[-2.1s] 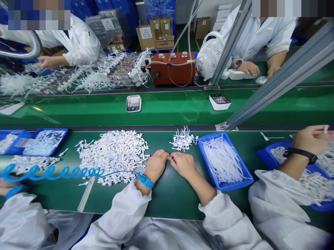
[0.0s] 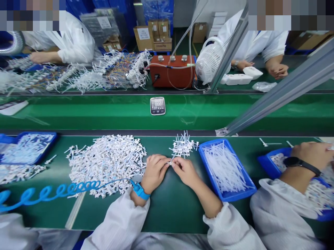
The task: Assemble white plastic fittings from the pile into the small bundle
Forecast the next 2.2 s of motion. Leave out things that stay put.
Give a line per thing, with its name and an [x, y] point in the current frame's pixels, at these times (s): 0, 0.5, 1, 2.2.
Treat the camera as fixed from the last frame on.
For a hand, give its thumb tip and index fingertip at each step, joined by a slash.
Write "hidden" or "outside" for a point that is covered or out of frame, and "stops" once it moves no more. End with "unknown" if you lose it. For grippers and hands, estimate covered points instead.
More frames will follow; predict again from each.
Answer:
white plastic fitting: [171, 163] [171, 162] [168, 144] hidden
thin translucent tube: [173, 157] [172, 155] [166, 132] hidden
left hand: [168, 164]/[171, 160] [167, 163]/[170, 162] [165, 146]/[166, 145] [147, 165]/[147, 161]

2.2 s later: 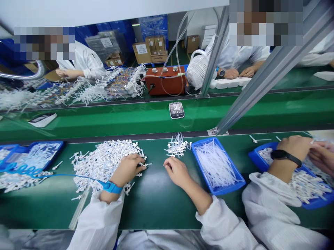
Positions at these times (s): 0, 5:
white plastic fitting: [147, 165] [166, 164]
left hand: [144, 166]/[144, 163] [162, 167]/[164, 164]

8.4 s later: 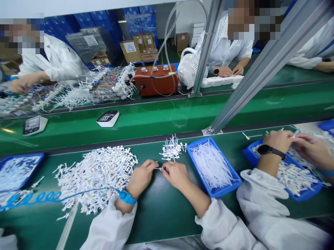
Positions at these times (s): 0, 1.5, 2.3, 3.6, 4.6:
white plastic fitting: [160, 168] [161, 173] [159, 176] [162, 168] [162, 168]
left hand: [152, 169]/[159, 167] [160, 173]/[160, 175] [154, 167]/[153, 169] [158, 169]/[159, 167] [160, 167]/[161, 169]

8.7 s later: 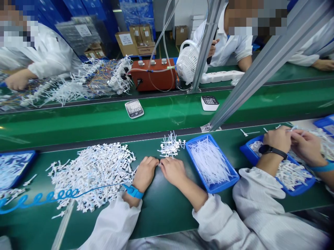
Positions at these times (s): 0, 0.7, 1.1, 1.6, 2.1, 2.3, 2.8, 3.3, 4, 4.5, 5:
white plastic fitting: [159, 164] [159, 164] [159, 164] [159, 164] [157, 163] [159, 163] [159, 163] [166, 150] hidden hidden hidden
white plastic fitting: hidden hidden hidden hidden hidden hidden hidden hidden [137, 167] [152, 166] [154, 167]
left hand: [157, 164]/[159, 165] [156, 164]/[157, 162] [157, 163]/[158, 164] [158, 164]/[159, 164] [153, 165]/[152, 161] [156, 166]/[158, 163] [156, 164]/[158, 163] [168, 148]/[170, 147] [137, 169]/[139, 166] [149, 164]/[151, 162] [152, 164]/[153, 165]
right hand: [161, 165]/[162, 165] [161, 165]/[162, 164] [161, 165]/[162, 165] [161, 164]/[162, 164] [162, 162]/[160, 164] [161, 163]/[159, 164] [161, 163]/[159, 163] [159, 169]/[160, 168] [160, 170]/[157, 169] stops

